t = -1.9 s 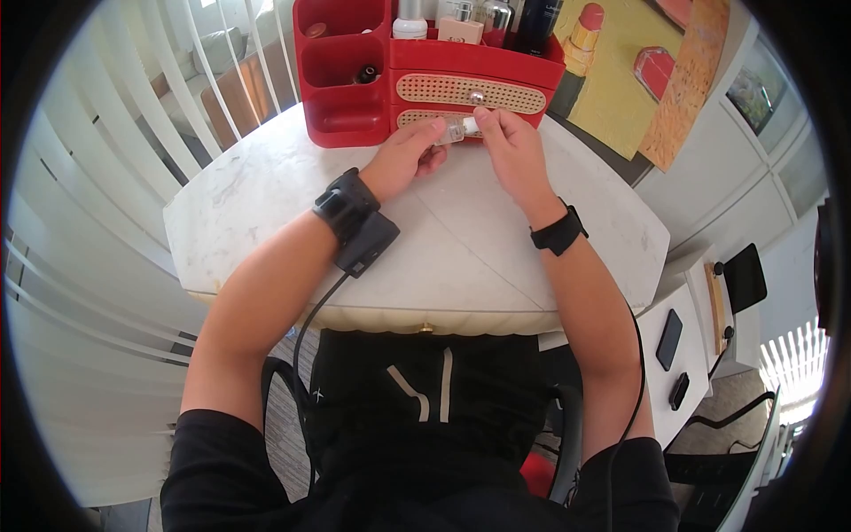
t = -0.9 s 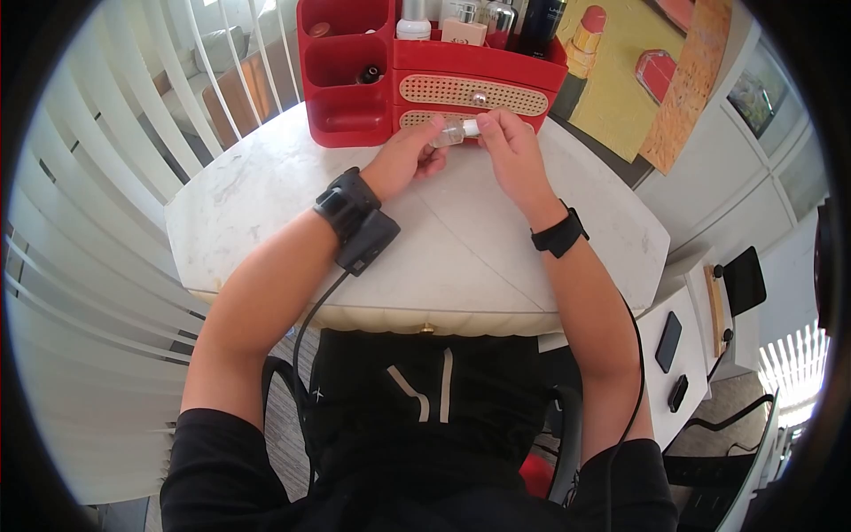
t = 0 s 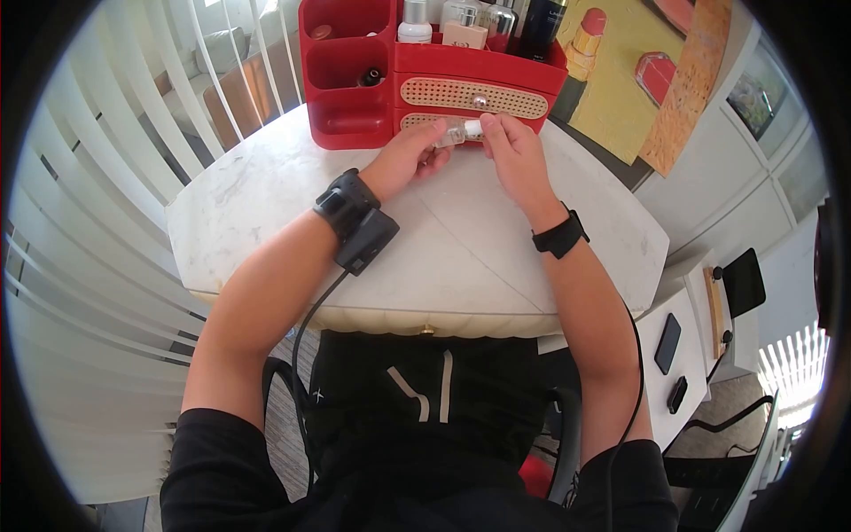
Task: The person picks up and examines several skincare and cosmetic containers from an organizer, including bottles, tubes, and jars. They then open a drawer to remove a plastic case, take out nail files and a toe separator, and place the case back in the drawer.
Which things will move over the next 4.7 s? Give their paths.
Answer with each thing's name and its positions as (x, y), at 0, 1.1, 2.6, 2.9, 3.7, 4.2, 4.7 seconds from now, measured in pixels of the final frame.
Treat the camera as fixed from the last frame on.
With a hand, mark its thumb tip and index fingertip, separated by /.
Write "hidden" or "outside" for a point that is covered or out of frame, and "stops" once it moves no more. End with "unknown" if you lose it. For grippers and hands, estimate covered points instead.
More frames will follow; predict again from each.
left hand: (440, 113)/(449, 149) (423, 103)/(438, 143) (423, 103)/(439, 140) (428, 105)/(447, 141) (457, 152)/(452, 131) (452, 146)/(446, 120) (459, 149)/(452, 130)
right hand: (484, 116)/(486, 143) (469, 130)/(472, 118) (485, 125)/(485, 110) (482, 126)/(481, 112) (486, 118)/(484, 117) (480, 122)/(476, 115) (483, 124)/(485, 132)

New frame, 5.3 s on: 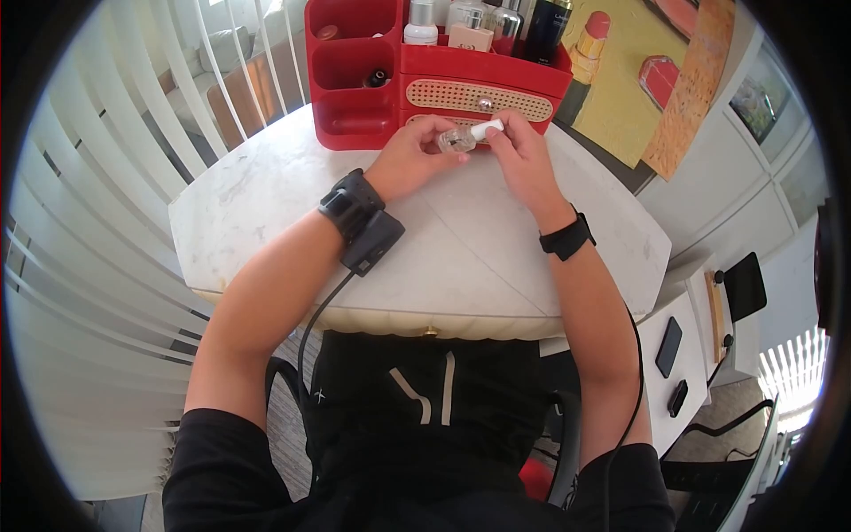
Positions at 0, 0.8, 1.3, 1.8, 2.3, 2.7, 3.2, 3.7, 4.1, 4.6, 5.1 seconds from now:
small clear bottle with white cap: (465, 137) (467, 144) (469, 145) (468, 143) (469, 146) (470, 149) (471, 153) (468, 152) (468, 152) (470, 155) (473, 161)
left hand: (465, 159)/(458, 136) (465, 161)/(458, 139) (461, 142)/(465, 163) (463, 145)/(462, 143) (468, 159)/(463, 139) (468, 163)/(467, 155) (470, 170)/(467, 155) (469, 164)/(461, 145) (469, 165)/(461, 148) (470, 172)/(464, 158) (473, 173)/(467, 167)

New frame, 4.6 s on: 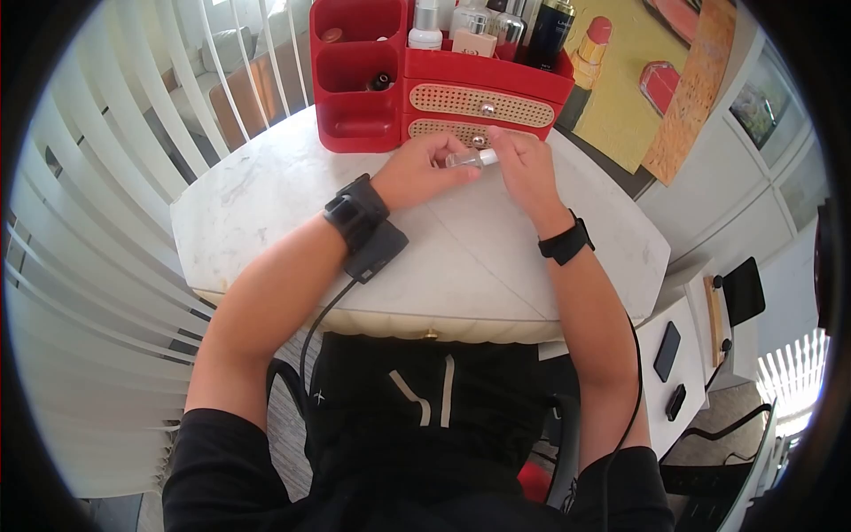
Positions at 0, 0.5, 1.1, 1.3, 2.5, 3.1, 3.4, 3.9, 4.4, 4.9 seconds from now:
small clear bottle with white cap: (472, 160) (475, 166) (471, 158) (470, 157) (343, 73) (342, 85) stops
amber bottle with black cap and grey label: (380, 82) (380, 82) (380, 82) (380, 82) (380, 82) (380, 82) (380, 82) (373, 86) (359, 81) (407, 100)
left hand: (472, 176)/(466, 163) (474, 177)/(469, 171) (472, 176)/(466, 146) (470, 174)/(465, 145) (354, 82)/(331, 72) (361, 83)/(349, 69) (385, 98)/(386, 80) (371, 86)/(365, 75) (364, 82)/(363, 78) (420, 101)/(406, 97)

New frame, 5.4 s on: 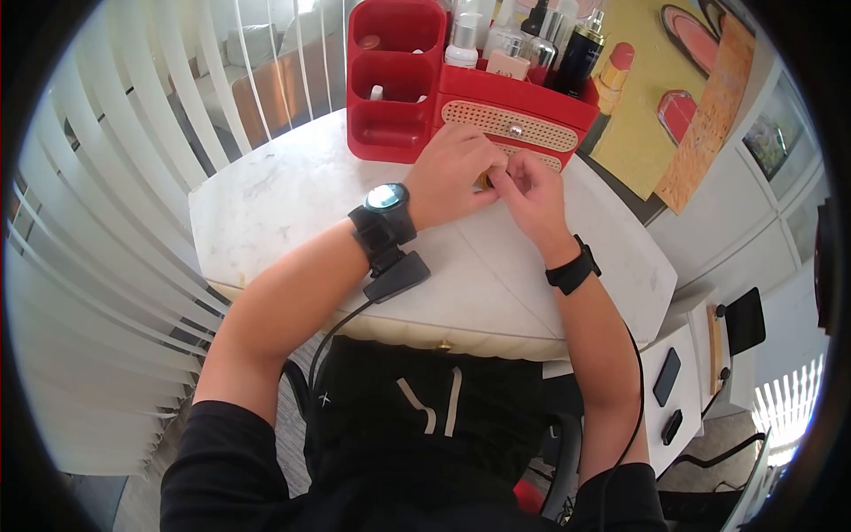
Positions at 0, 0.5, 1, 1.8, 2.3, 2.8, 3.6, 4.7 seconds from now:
amber bottle with black cap and grey label: (484, 178) (481, 173) (486, 163) (489, 169) (495, 177) (498, 180) (480, 172) (470, 168)
left hand: (494, 186)/(491, 170) (494, 185)/(495, 159) (488, 184)/(480, 147) (495, 189)/(486, 160) (502, 191)/(494, 174) (503, 186)/(499, 183) (484, 153)/(486, 175) (469, 139)/(476, 167)
right hand: (491, 173)/(510, 180) (494, 172)/(509, 186) (523, 147)/(521, 167) (527, 148)/(526, 169) (533, 150)/(528, 179) (534, 151)/(531, 179) (507, 158)/(506, 161) (503, 167)/(503, 156)

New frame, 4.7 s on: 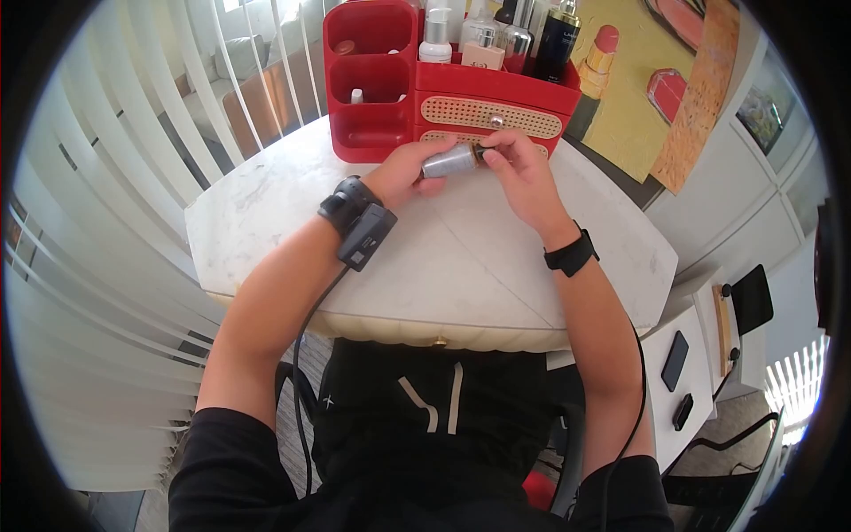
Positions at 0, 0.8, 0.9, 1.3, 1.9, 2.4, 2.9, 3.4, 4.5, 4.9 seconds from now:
amber bottle with black cap and grey label: (452, 161) (454, 163) (455, 164) (452, 160) (452, 161) (466, 161) (468, 164) (475, 162) (474, 164) (472, 170)
left hand: (449, 132)/(459, 159) (454, 138)/(462, 156) (454, 139)/(461, 156) (450, 134)/(462, 150) (453, 135)/(463, 152) (457, 138)/(472, 146) (467, 179)/(470, 144) (467, 154)/(471, 152) (467, 182)/(470, 151) (467, 190)/(479, 153)
right hand: (486, 157)/(485, 147) (489, 150)/(487, 142) (488, 153)/(486, 145) (495, 157)/(490, 143) (491, 155)/(491, 147) (496, 141)/(497, 147) (500, 137)/(502, 153) (507, 134)/(509, 146) (508, 135)/(511, 164) (499, 143)/(504, 164)

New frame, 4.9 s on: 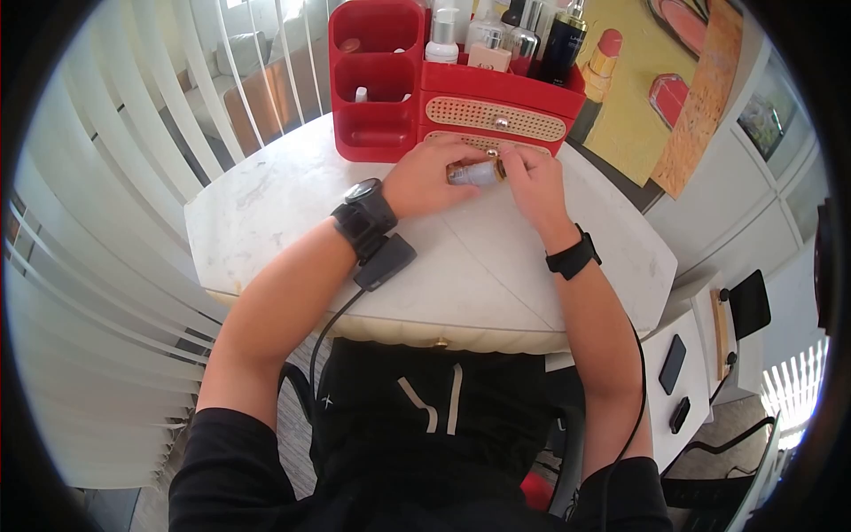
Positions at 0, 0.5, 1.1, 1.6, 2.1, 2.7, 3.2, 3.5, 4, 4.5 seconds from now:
amber bottle with black cap and grey label: (476, 172) (476, 169) (460, 121) (376, 83) (372, 88) (398, 92) stops
left hand: (471, 191)/(483, 155) (472, 188)/(482, 154) (457, 139)/(455, 105) (389, 94)/(367, 74) (385, 98)/(361, 84) (382, 97)/(362, 79) (438, 124)/(428, 98) (430, 121)/(420, 103) (420, 122)/(414, 107) (422, 124)/(413, 109)
right hand: (504, 145)/(508, 166) (504, 143)/(506, 162) (524, 137)/(518, 169) (511, 141)/(513, 175) (504, 144)/(509, 175) (505, 143)/(511, 170) (559, 126)/(578, 121) (551, 128)/(574, 118) (557, 130)/(583, 121) (561, 130)/(584, 122)

